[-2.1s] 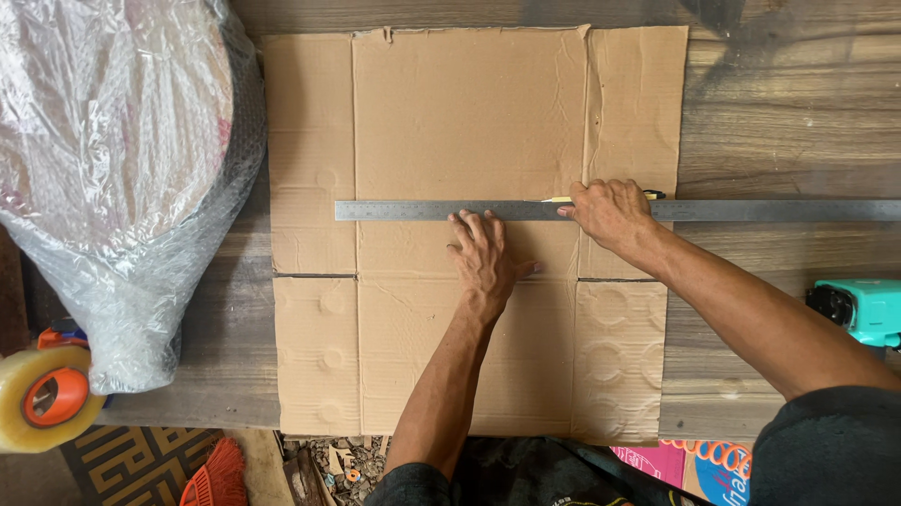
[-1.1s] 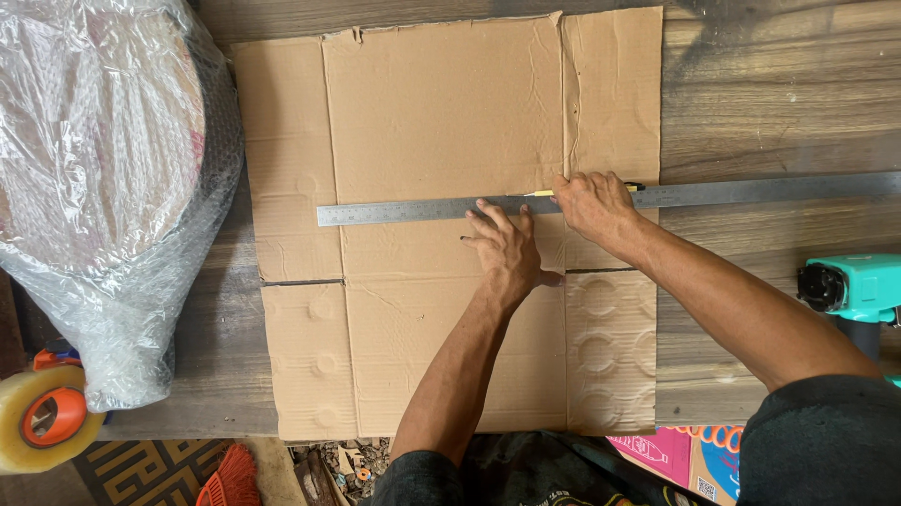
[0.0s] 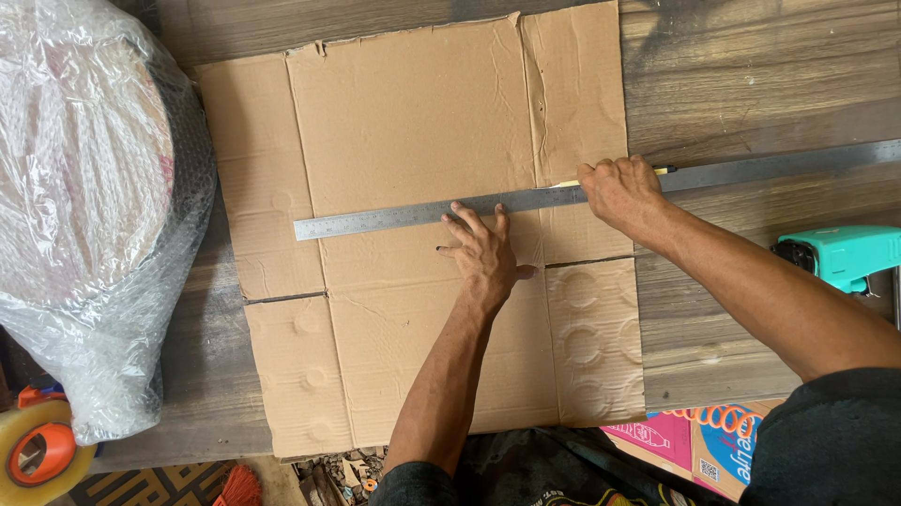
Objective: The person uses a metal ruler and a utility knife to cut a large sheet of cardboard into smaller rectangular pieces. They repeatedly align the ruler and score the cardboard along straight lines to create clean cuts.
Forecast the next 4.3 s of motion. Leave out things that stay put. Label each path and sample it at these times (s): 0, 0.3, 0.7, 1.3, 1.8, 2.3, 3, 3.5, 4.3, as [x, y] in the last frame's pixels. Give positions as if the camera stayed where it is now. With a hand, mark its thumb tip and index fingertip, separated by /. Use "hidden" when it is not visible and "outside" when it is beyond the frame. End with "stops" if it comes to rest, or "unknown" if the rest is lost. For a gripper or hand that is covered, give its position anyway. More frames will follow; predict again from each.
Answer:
long metal ruler: [588, 193] [592, 192] [604, 191] [603, 198] [628, 211] [619, 232] [612, 236] [613, 238] [553, 255]
yellow utility knife: [598, 179] [617, 175] [638, 175] [611, 206] [574, 207] [555, 220] [552, 222] [554, 220] [526, 234]
left hand: [536, 277]/[499, 209] [535, 277]/[498, 209] [534, 279]/[497, 210] [525, 276]/[499, 217] [522, 286]/[487, 242] [476, 324]/[432, 288] [437, 338]/[387, 312] [434, 340]/[388, 311] [315, 342]/[244, 333]
right hand: [595, 183]/[599, 187] [614, 180]/[617, 184] [635, 180]/[637, 183] [592, 221]/[615, 207] [550, 234]/[579, 208] [537, 253]/[559, 227] [536, 252]/[558, 233] [538, 252]/[559, 234] [507, 259]/[538, 244]

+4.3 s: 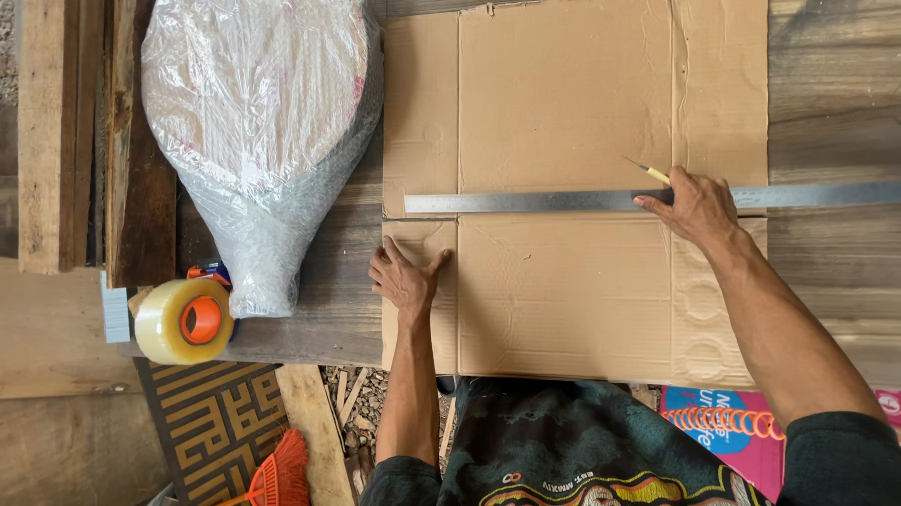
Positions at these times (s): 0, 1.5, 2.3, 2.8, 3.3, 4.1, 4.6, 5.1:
flattened cardboard box: [574, 183] [679, 200] [660, 175] [693, 180] [700, 167] [695, 177] stops
long metal ruler: [690, 198] [725, 233] [683, 249] [642, 292] [626, 255] [610, 296] [577, 283] [547, 272]
yellow utility knife: [663, 177] [682, 179] [651, 194] [608, 221] [603, 212] [586, 233] [566, 228] [556, 218]
left hand: [449, 254]/[387, 239] [539, 119]/[530, 122] [452, 74]/[447, 80] [514, 203]/[506, 202] [498, 169]/[489, 172] [540, 191]/[524, 162] [552, 195]/[535, 163] [557, 202]/[543, 163]
right hand: [641, 199]/[672, 190] [665, 179]/[697, 207] [634, 197]/[664, 219] [597, 221]/[615, 241] [589, 218]/[613, 235] [578, 236]/[593, 253] [553, 233]/[568, 247] [546, 228]/[558, 234]

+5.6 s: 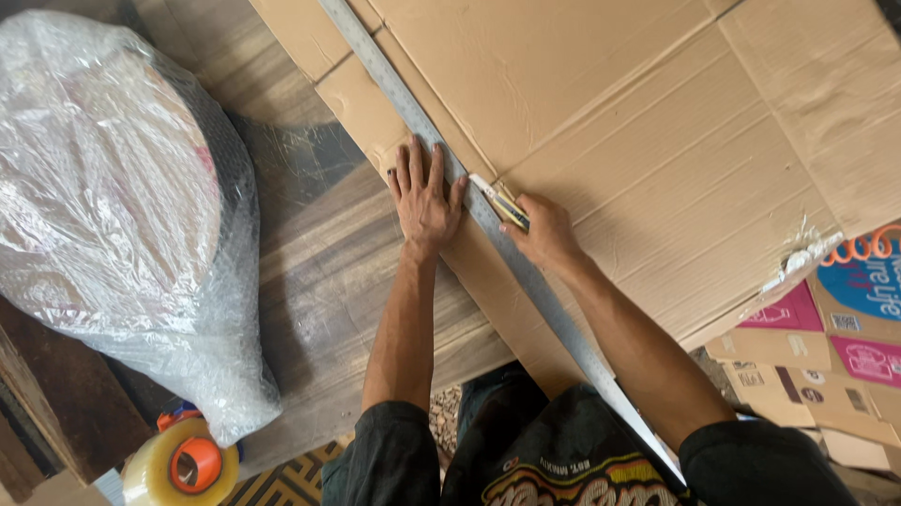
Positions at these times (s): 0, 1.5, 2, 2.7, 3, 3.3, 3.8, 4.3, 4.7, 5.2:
left hand: [466, 177]/[438, 145] [483, 197]/[453, 150] [494, 208]/[453, 147] stops

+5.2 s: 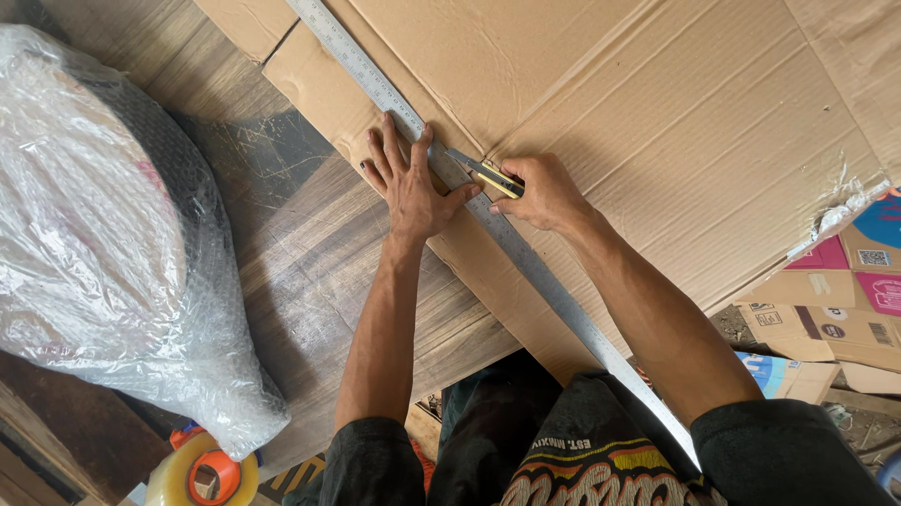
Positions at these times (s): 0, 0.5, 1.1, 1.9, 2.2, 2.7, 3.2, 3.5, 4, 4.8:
long metal ruler: [498, 229] [497, 229] [497, 229] [498, 230] [498, 229] [494, 229] [492, 226] [490, 222] [477, 201] [433, 157]
yellow utility knife: [497, 179] [498, 179] [497, 179] [497, 178] [497, 178] [498, 162] [490, 155] [490, 153] [477, 128] [418, 67]
left hand: [484, 193]/[430, 125] [483, 195]/[430, 127] [480, 193]/[430, 128] [481, 192]/[429, 127] [480, 192]/[430, 128] [479, 191]/[429, 127] [478, 191]/[429, 126] [472, 192]/[429, 128] [410, 136]/[397, 96] [385, 111]/outside
right hand: [495, 210]/[510, 193] [496, 210]/[509, 195] [496, 208]/[509, 195] [496, 205]/[508, 192] [497, 206]/[507, 192] [474, 175]/[492, 178] [473, 181]/[493, 174] [471, 178]/[494, 174] [470, 161]/[487, 139] [405, 101]/[423, 86]

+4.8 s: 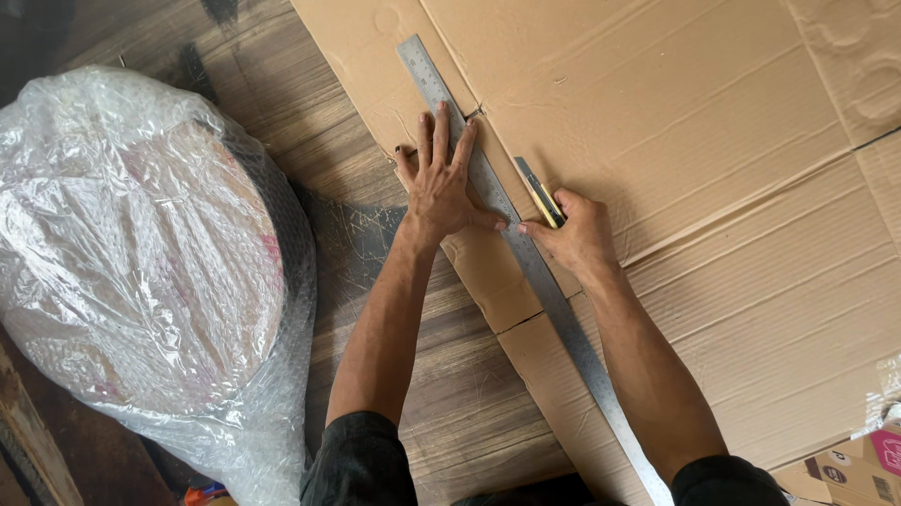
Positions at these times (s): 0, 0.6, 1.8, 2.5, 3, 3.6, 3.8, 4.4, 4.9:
long metal ruler: [543, 285] [524, 254] [473, 171] [474, 175] stops
yellow utility knife: [545, 201] [490, 96] [484, 80] [484, 81] [481, 81] [441, 77] stops
left hand: [507, 234]/[471, 121] [471, 135]/[455, 110] [447, 106]/[443, 80] [448, 109]/[439, 75] [447, 108]/[434, 75] [447, 111]/[435, 76] [446, 107]/[435, 77] [445, 107]/[431, 81] [460, 136]/[432, 81]
right hand: [525, 227]/[545, 217] [463, 113]/[486, 101] [460, 102]/[480, 90] [462, 103]/[481, 94] [463, 97]/[481, 91] [436, 87]/[424, 50] [436, 91]/[424, 57] [439, 97]/[425, 67] [443, 98]/[425, 70]

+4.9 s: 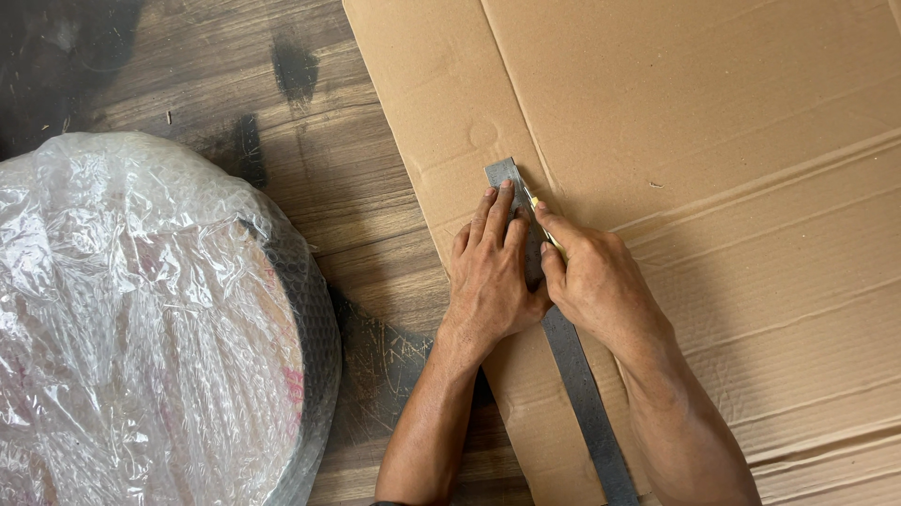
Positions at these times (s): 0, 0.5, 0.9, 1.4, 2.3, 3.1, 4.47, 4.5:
long metal ruler: [565, 343] [564, 344] [565, 351] [577, 386] [580, 387] [589, 409] [596, 419] [595, 419]
yellow utility knife: [542, 218] [545, 228] [547, 232] [542, 223] [544, 236] [557, 261] [579, 326] [580, 328]
left hand: [548, 282]/[526, 213] [546, 282]/[524, 217] [544, 267]/[532, 243] [542, 259]/[538, 236] [540, 244]/[533, 225] [536, 256]/[528, 230] [533, 255]/[530, 218] [533, 257]/[529, 219]
right hand: [541, 242]/[524, 203] [547, 249]/[531, 217] [549, 250]/[534, 228] [552, 249]/[535, 217] [561, 275]/[538, 236] [573, 298]/[552, 266] [598, 367]/[580, 346] [598, 368]/[579, 348]

